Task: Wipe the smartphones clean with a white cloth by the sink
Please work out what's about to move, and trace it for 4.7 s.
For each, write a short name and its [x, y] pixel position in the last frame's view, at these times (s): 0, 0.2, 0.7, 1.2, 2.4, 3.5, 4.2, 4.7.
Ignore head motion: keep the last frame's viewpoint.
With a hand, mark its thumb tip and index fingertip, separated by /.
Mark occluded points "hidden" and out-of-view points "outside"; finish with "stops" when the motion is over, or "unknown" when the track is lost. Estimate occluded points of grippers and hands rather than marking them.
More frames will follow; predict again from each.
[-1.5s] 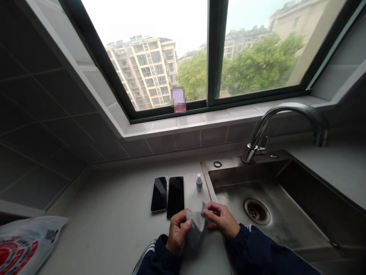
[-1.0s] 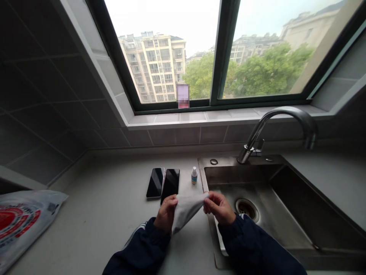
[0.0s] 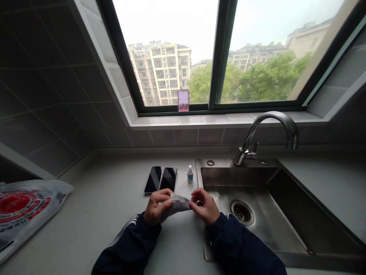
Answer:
white cloth: [178, 205] [177, 203] [187, 212] [189, 211] [191, 208] hidden [183, 197] [178, 209]
white-backed smartphone: [168, 180] [168, 180] [168, 180] [168, 183] [169, 183] [180, 204] stops
left hand: [172, 199]/[172, 210] [168, 195]/[173, 201] [183, 211]/[188, 210] [173, 182]/[168, 172] [177, 180]/[164, 171] [168, 185]/[190, 190] [172, 186]/[191, 188] [172, 186]/[192, 189]
right hand: [188, 202]/[192, 196] [192, 199]/[192, 195] [184, 215]/[185, 204] [190, 201]/[187, 201] [192, 198]/[189, 196] unknown

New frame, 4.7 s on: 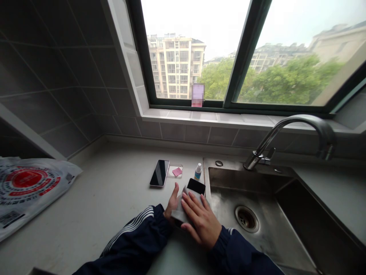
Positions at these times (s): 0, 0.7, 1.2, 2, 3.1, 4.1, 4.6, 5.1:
white cloth: [184, 206] [185, 202] [191, 195] [189, 197] [192, 197] [192, 194] [188, 201] [189, 199]
white-backed smartphone: [188, 203] [189, 207] [189, 215] [191, 212] [189, 215] stops
right hand: [184, 225]/[181, 201] [185, 220]/[183, 197] [191, 209]/[192, 188] [188, 215]/[186, 195] [196, 208]/[191, 192] [197, 206]/[194, 189] [194, 212]/[189, 195] [192, 213]/[189, 194]

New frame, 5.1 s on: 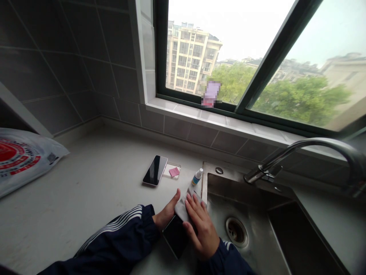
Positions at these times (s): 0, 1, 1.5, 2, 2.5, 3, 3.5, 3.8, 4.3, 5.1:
white cloth: [185, 207] [187, 204] [185, 206] [185, 206] [186, 205] [181, 216] [180, 214] [187, 204] [181, 210] [178, 221]
white-backed smartphone: [181, 227] [181, 227] [181, 227] [180, 227] [181, 227] [183, 225] [183, 221] [180, 225] [181, 224] [179, 204]
left hand: [181, 188]/[198, 193] [182, 190]/[199, 193] [181, 190]/[197, 192] [182, 190]/[199, 193] [182, 190]/[199, 193] [180, 189]/[197, 204] [178, 187]/[197, 197] [180, 188]/[199, 193] [180, 188]/[198, 196] [172, 181]/[193, 189]
right hand: [186, 223]/[185, 201] [188, 219]/[190, 198] [186, 223]/[187, 200] [185, 223]/[187, 200] [187, 220]/[188, 198] [178, 238]/[175, 211] [181, 232]/[179, 209] [187, 220]/[190, 197] [182, 227]/[182, 204] [180, 239]/[175, 217]

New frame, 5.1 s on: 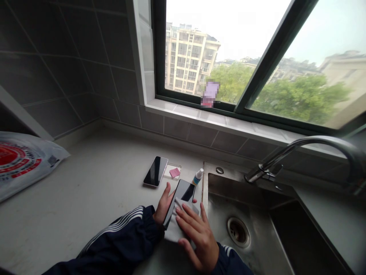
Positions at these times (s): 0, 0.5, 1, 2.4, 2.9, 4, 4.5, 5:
white cloth: [179, 222] [190, 205] [183, 224] [183, 211] [175, 220] [179, 220] [183, 210] [191, 203]
white-backed smartphone: [180, 205] [181, 214] hidden [183, 214] [181, 206] [180, 203] [181, 209] [180, 222]
right hand: [182, 240]/[176, 218] [196, 218]/[192, 200] [185, 244]/[177, 226] [180, 233]/[182, 206] [168, 259]/[165, 234] [184, 232]/[177, 217] [187, 225]/[184, 205] [190, 219]/[195, 197]

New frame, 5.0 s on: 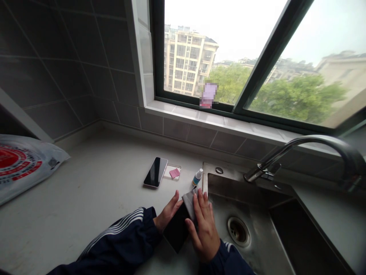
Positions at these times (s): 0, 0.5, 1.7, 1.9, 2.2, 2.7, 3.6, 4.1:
white cloth: [191, 202] [172, 223] [194, 205] [194, 204] [198, 204] [199, 210] [202, 211] [203, 215]
white-backed smartphone: [181, 222] [182, 206] [179, 227] [180, 226] [180, 225] stops
right hand: [190, 219]/[195, 196] [171, 256]/[170, 223] [195, 216]/[199, 195] [196, 215]/[199, 194] [204, 209]/[202, 195] [208, 204]/[203, 195] [205, 200]/[204, 198] [207, 208]/[208, 200]

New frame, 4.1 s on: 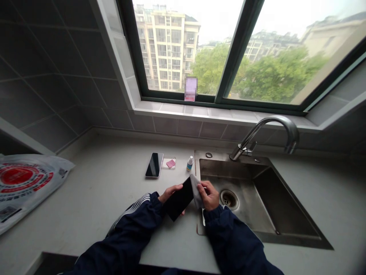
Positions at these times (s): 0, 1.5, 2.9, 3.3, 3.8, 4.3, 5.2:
white cloth: [196, 190] [198, 190] [198, 188] [200, 188] [202, 188] [203, 189] [206, 178]
white-backed smartphone: [180, 199] [181, 198] [179, 194] [175, 187] [176, 188] [180, 192] [184, 200]
left hand: [182, 186]/[193, 195] [183, 182]/[194, 195] [180, 178]/[193, 196] [173, 172]/[192, 185] [173, 174]/[187, 184] [182, 183]/[187, 177] [180, 178]/[196, 183]
right hand: [199, 185]/[199, 179] [200, 184]/[201, 186] [200, 183]/[199, 182] [204, 181]/[203, 181] [208, 179]/[207, 181] [207, 179]/[206, 180] [202, 186]/[204, 184]

